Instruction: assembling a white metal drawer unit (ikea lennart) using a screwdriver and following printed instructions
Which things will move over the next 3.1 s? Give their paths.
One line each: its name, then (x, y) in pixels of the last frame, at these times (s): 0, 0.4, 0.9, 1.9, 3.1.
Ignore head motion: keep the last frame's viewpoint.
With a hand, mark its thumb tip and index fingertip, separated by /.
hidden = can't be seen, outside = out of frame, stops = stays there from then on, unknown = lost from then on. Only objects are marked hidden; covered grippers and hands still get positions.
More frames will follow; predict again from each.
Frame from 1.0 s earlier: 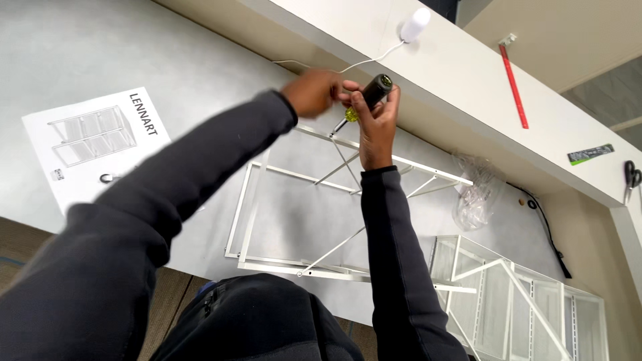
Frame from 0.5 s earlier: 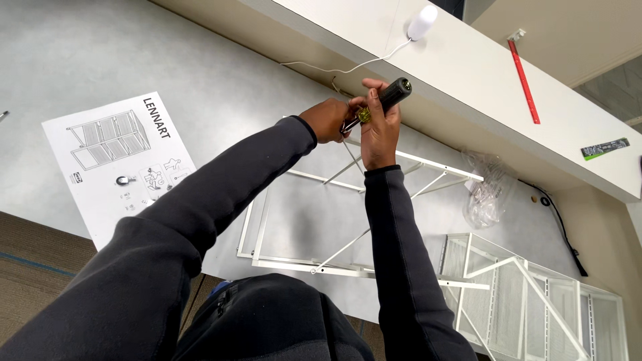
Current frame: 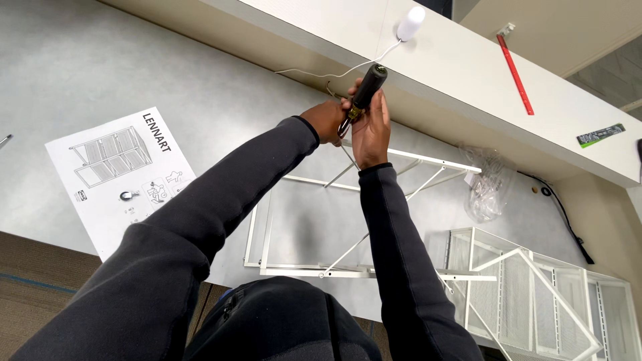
black and yellow screwdriver: (362, 99) (363, 101) (367, 100) (365, 99) (412, 143)
left hand: (344, 142)/(340, 125) (348, 143)/(342, 120) (348, 136)/(340, 128) (349, 136)/(342, 130) (295, 118)/(292, 119)
right hand: (377, 92)/(361, 82) (383, 92)/(370, 82) (369, 91)/(374, 89) (355, 96)/(373, 88) (450, 146)/(420, 132)

